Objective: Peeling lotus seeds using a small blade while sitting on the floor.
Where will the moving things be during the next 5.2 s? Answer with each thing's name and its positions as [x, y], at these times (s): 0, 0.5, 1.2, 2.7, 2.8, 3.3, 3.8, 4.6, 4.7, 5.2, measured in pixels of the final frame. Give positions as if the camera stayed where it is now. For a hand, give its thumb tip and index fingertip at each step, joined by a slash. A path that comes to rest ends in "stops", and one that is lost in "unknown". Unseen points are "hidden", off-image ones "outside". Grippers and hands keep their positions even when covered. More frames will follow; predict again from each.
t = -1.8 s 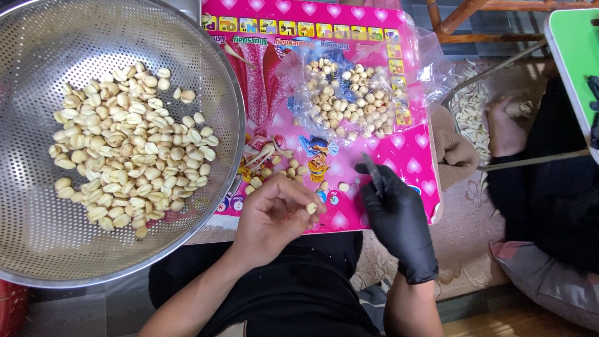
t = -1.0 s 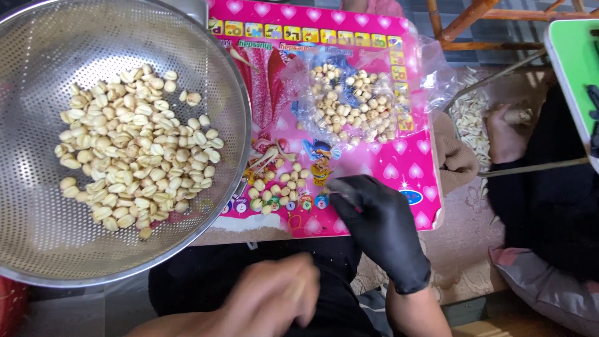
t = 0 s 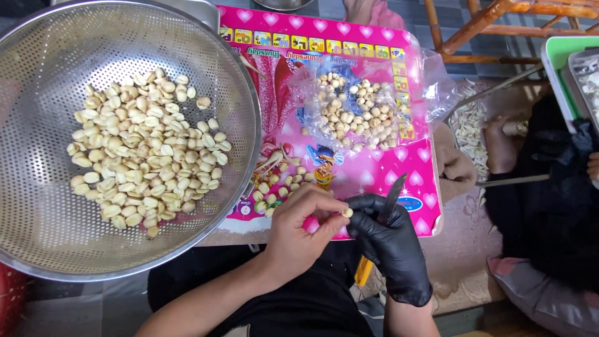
small knife with yellow handle: [386, 213] [386, 210] [386, 227] [337, 210] [339, 210] [332, 229] [335, 224] [334, 224] [334, 225] [344, 218]
pale lotus seed: hidden hidden hidden [279, 209] [285, 208] [312, 204] [314, 196] [314, 198] [315, 197] [312, 193]
left hand: [344, 221]/[342, 210] [339, 216]/[337, 213] [335, 247]/[343, 233] [268, 219]/[271, 204] [279, 224]/[279, 209] [311, 217]/[317, 204] [316, 208]/[314, 195] [312, 209]/[313, 197] [311, 208]/[314, 196] [307, 197]/[319, 182]
right hand: [354, 218]/[350, 207] [352, 215]/[347, 205] [351, 238]/[346, 228] [342, 226]/[330, 190] [343, 225]/[330, 190] [342, 245]/[326, 209] [343, 239]/[325, 204] [341, 243]/[322, 202] [342, 241]/[323, 202] [350, 231]/[330, 194]

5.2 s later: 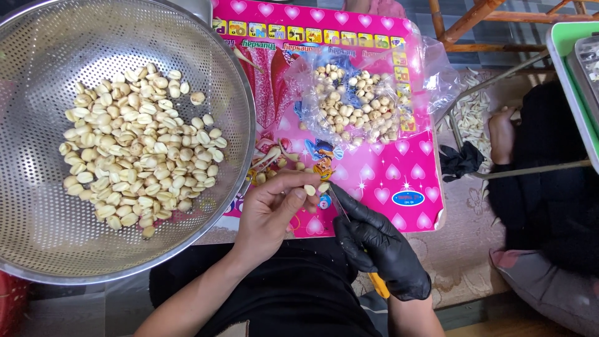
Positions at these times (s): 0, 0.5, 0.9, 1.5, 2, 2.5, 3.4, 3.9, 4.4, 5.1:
small knife with yellow handle: [343, 215] [355, 209] [352, 222] [347, 244] [329, 232] [330, 231] [331, 231] [342, 218] [333, 225] [333, 230]
pale lotus seed: [310, 190] [276, 209] [278, 215] [280, 224] [282, 205] [279, 205] [279, 206] [281, 203] [281, 203] [284, 208]
pale lotus seed: hidden hidden hidden [308, 213] [311, 204] [309, 204] [308, 205] [309, 200] [312, 201] [314, 204]
left hand: [305, 195]/[317, 179] [280, 197]/[287, 189] [287, 212]/[283, 201] [307, 219]/[308, 210] [312, 213]/[313, 201] [312, 216]/[312, 201] [309, 217]/[313, 202] [312, 214]/[318, 196] [312, 209]/[317, 195] [313, 214]/[315, 203]
right hand: [349, 229]/[329, 191] [357, 220]/[348, 179] [379, 266]/[366, 216] [348, 245]/[329, 207] [332, 243]/[319, 206] [335, 245]/[320, 207] [337, 243]/[319, 210] [345, 229]/[331, 190] [339, 242]/[326, 198] [340, 247]/[324, 208]

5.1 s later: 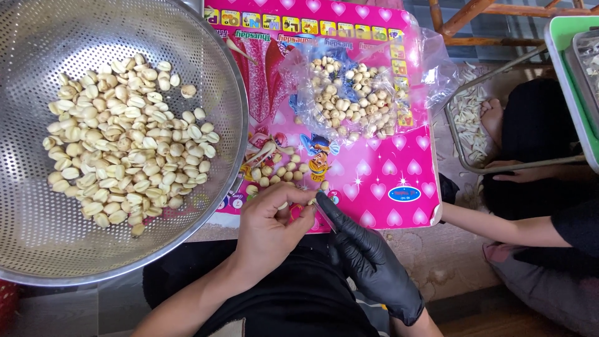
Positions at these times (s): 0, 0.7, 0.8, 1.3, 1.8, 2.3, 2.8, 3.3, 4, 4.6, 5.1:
small knife with yellow handle: [331, 227] [332, 226] [332, 226] [353, 204] [346, 205] [334, 189] [310, 175] [382, 213] [330, 223] [323, 228] [330, 229]
pale lotus seed: hidden hidden hidden hidden hidden hidden hidden [338, 216] [309, 198] [306, 201] [312, 206]
left hand: [311, 211]/[313, 200] [311, 211]/[315, 202] [311, 212]/[314, 203] [295, 257]/[306, 256] [277, 232]/[276, 218] [235, 314]/[219, 324] [147, 195]/[140, 212] [332, 227]/[336, 217] [309, 205]/[312, 191] [306, 209]/[306, 193] [310, 218]/[312, 202]
right hand: [338, 244]/[323, 205] [338, 243]/[324, 204] [340, 243]/[324, 204] [355, 215]/[347, 175] [349, 217]/[336, 184] [326, 209]/[324, 180] [310, 188]/[310, 164] [344, 225]/[343, 212] [333, 238]/[326, 182] [325, 241]/[316, 197] [336, 243]/[323, 208]

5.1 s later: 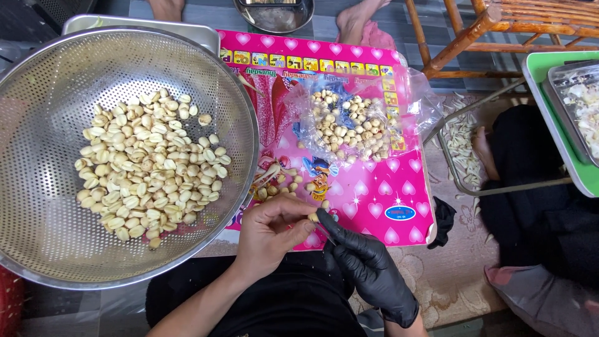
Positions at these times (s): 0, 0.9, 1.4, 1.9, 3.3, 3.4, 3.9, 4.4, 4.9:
small knife with yellow handle: [330, 240] [337, 230] [338, 232] [341, 229] [353, 226] [351, 224] [343, 224] [347, 225] [335, 229]
pale lotus seed: [314, 217] [306, 205] [307, 213] [304, 212] hidden hidden hidden hidden hidden
left hand: [312, 228]/[314, 213] [303, 211]/[311, 198] [300, 223]/[307, 220] [311, 220]/[314, 207] [136, 204]/[140, 178] [214, 233]/[214, 237] [267, 211]/[265, 198] [324, 214]/[329, 202] [323, 217]/[322, 204]
right hand: [336, 254]/[323, 220] [341, 241]/[326, 207] [342, 244]/[327, 208] [348, 250]/[334, 212] [355, 241]/[345, 203] [354, 238]/[343, 201] [346, 239]/[334, 204] [352, 234]/[338, 198] [341, 243]/[329, 206]

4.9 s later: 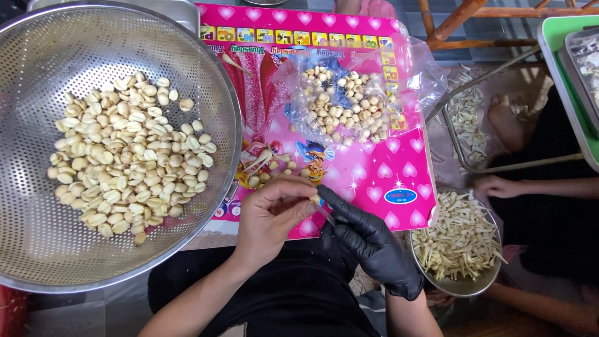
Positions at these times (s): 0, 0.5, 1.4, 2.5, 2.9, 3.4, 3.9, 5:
small knife with yellow handle: [330, 219] [328, 216] [343, 205] [342, 211] [378, 204] [365, 218] [368, 218] [361, 192]
pale lotus seed: [315, 198] [311, 199] [309, 191] [298, 191] [307, 198] [310, 213] hidden hidden
pale lotus seed half: hidden hidden [322, 191] [322, 191] [336, 216] [316, 217] [324, 216] hidden
left hand: [316, 208]/[315, 194] [311, 210]/[311, 194] [304, 198]/[314, 181] [302, 199]/[309, 186] [306, 200]/[314, 191] [311, 203]/[310, 211] [320, 214]/[313, 218] [270, 253]/[271, 237]
right hand: [337, 234]/[324, 195] [337, 231]/[323, 200] [348, 217]/[332, 186] [327, 226]/[327, 217] [345, 213]/[341, 208] [327, 218]/[327, 210] [335, 215]/[335, 207] [347, 203]/[350, 174]

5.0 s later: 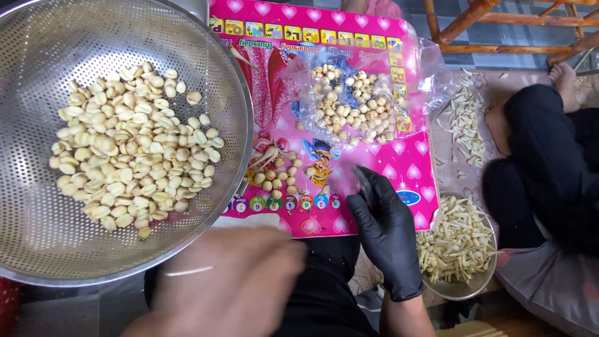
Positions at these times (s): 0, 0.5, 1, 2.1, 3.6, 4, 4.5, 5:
small knife with yellow handle: [367, 191] [352, 188] [334, 218] [314, 211] [350, 201] [349, 199] [348, 198] [332, 226]
pale lotus seed: hidden hidden [314, 201] [301, 192] hidden hidden hidden hidden
left hand: [278, 250]/[280, 233] [281, 201]/[282, 181] [308, 207]/[312, 197] [300, 203]/[297, 184] [268, 201]/[273, 186] [292, 193]/[295, 183] [277, 194]/[278, 179] [303, 205]/[309, 196]
right hand: [352, 201]/[356, 172] [356, 201]/[356, 170] [337, 225]/[327, 190] [323, 225]/[311, 194] [355, 218]/[346, 184] [355, 215]/[343, 184] [354, 216]/[342, 185] [341, 236]/[321, 203]

